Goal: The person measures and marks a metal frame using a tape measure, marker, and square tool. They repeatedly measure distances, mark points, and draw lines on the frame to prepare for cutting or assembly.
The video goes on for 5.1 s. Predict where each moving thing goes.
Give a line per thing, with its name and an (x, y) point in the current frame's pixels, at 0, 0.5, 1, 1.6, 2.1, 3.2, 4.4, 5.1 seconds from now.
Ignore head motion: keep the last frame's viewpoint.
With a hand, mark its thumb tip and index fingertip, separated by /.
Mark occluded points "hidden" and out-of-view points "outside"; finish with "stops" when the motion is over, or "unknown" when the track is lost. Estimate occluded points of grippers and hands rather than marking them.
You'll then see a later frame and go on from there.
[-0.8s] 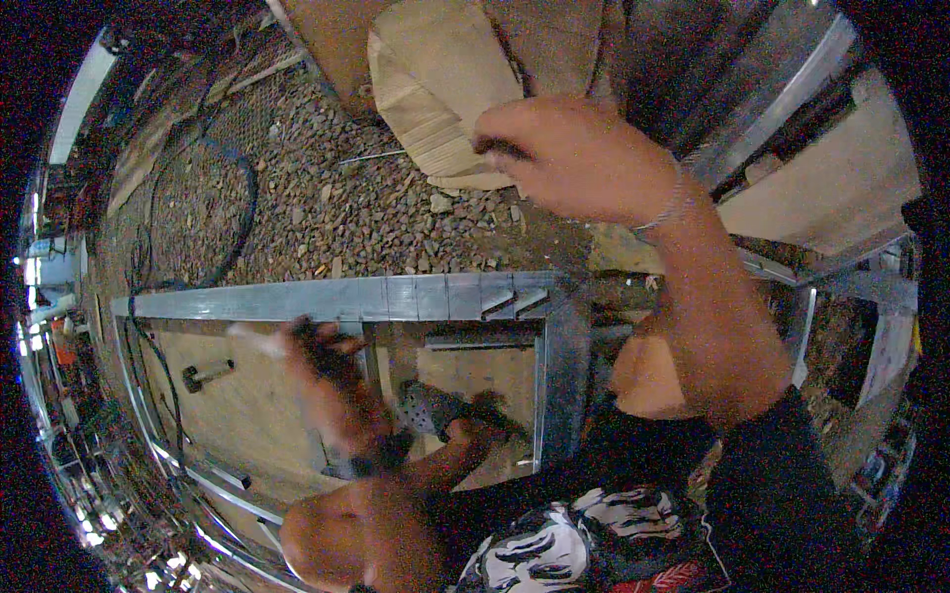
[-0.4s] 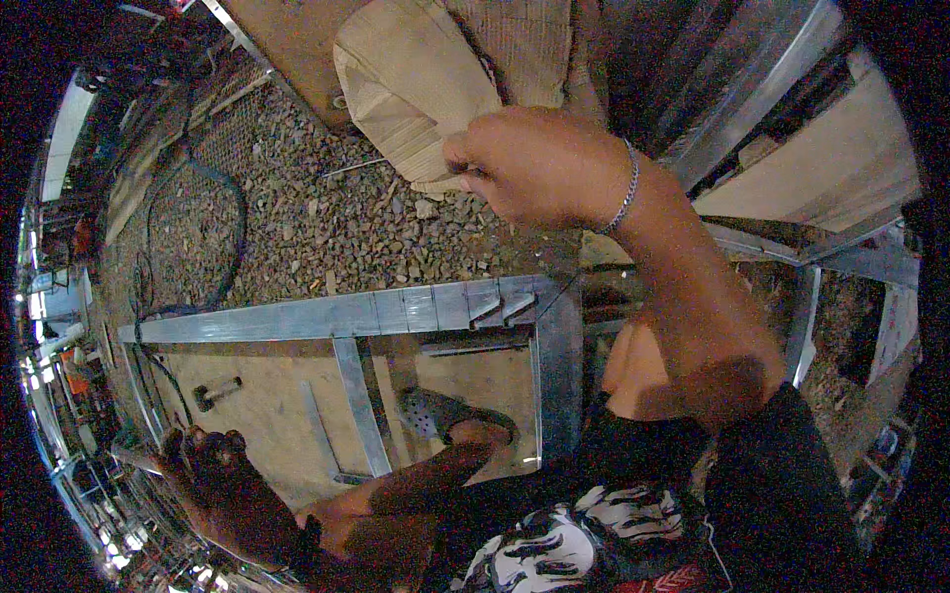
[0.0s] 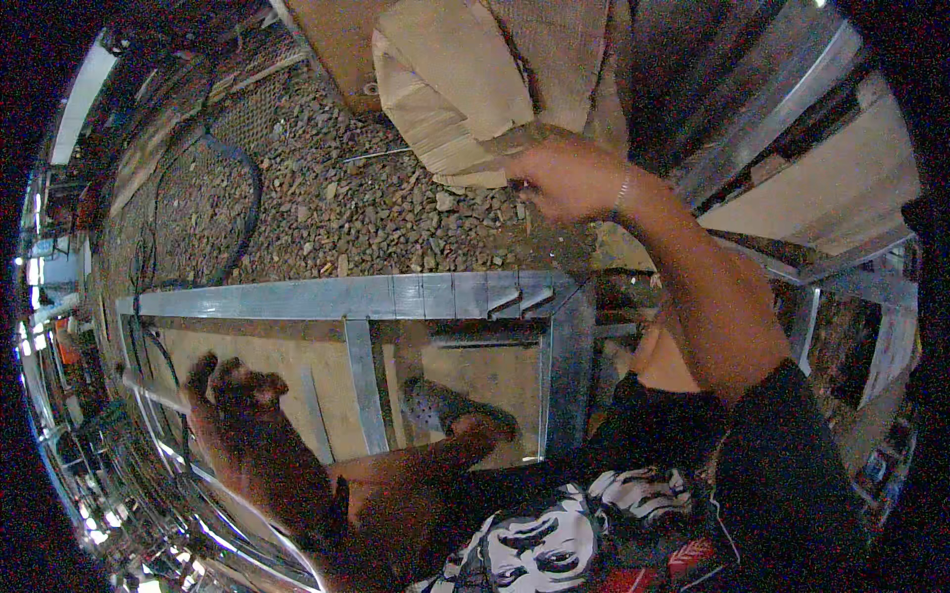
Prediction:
white marker pen: (154, 393) (152, 464) (160, 534) (158, 516) (157, 517) (153, 532) (196, 453) hidden
small metal angle piece: (537, 301) (537, 301) (537, 301) (522, 292) (521, 295) (526, 295) (544, 280) hidden
left hand: (203, 393)/(214, 354) (180, 467)/(190, 417) (185, 532)/(178, 491) (195, 516)/(192, 469) (186, 515)/(190, 462) (198, 501)/(181, 443) (221, 460)/(225, 420) (178, 454)/(164, 404)
right hand: (532, 194)/(525, 183) (533, 244)/(521, 228) (552, 282)/(543, 268) (525, 283)/(520, 278) (524, 287)/(518, 280) (530, 292)/(520, 283) (543, 268)/(537, 261) (530, 305)/(525, 279)

